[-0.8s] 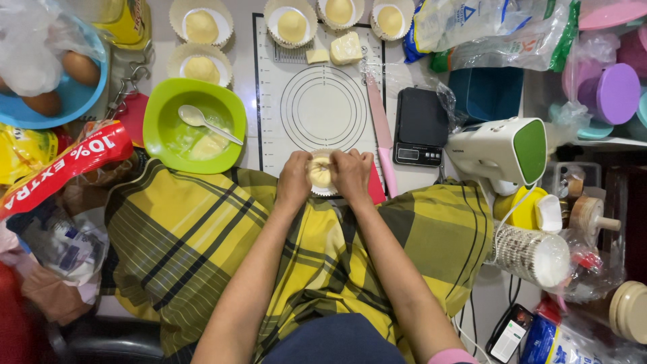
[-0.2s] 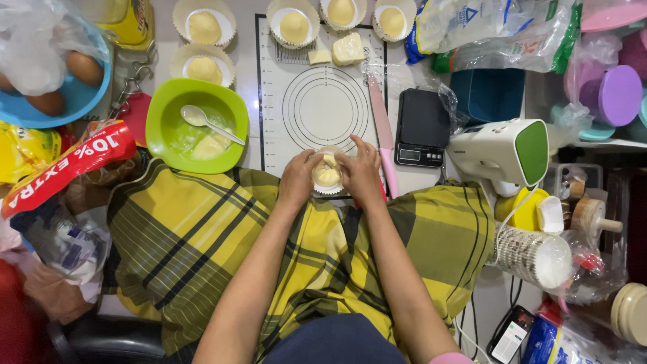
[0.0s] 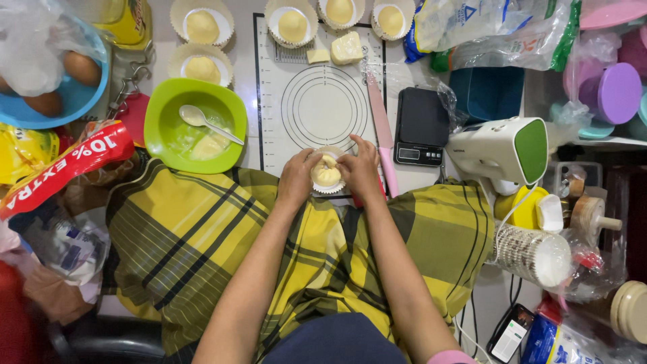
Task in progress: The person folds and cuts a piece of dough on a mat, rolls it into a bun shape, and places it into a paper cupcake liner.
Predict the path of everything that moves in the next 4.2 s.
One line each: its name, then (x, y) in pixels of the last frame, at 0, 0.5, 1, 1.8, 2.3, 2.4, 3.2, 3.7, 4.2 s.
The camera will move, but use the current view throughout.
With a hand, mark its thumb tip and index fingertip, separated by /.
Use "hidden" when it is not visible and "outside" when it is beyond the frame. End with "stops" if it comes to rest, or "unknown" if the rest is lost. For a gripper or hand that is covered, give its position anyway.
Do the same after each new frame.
left hand: (310, 168)/(323, 158) (311, 171)/(320, 153) (310, 172)/(322, 154) (311, 175)/(316, 157) (311, 168)/(313, 159) (313, 172)/(314, 163) (311, 172)/(319, 156) (315, 168)/(316, 157) (321, 176)/(317, 152)
right hand: (336, 167)/(337, 162) (341, 174)/(338, 168) (338, 171)/(335, 162) (342, 175)/(337, 170) (340, 173)/(339, 169) (339, 174)/(340, 170) (353, 176)/(346, 173) (340, 163)/(342, 161) (344, 170)/(344, 167)

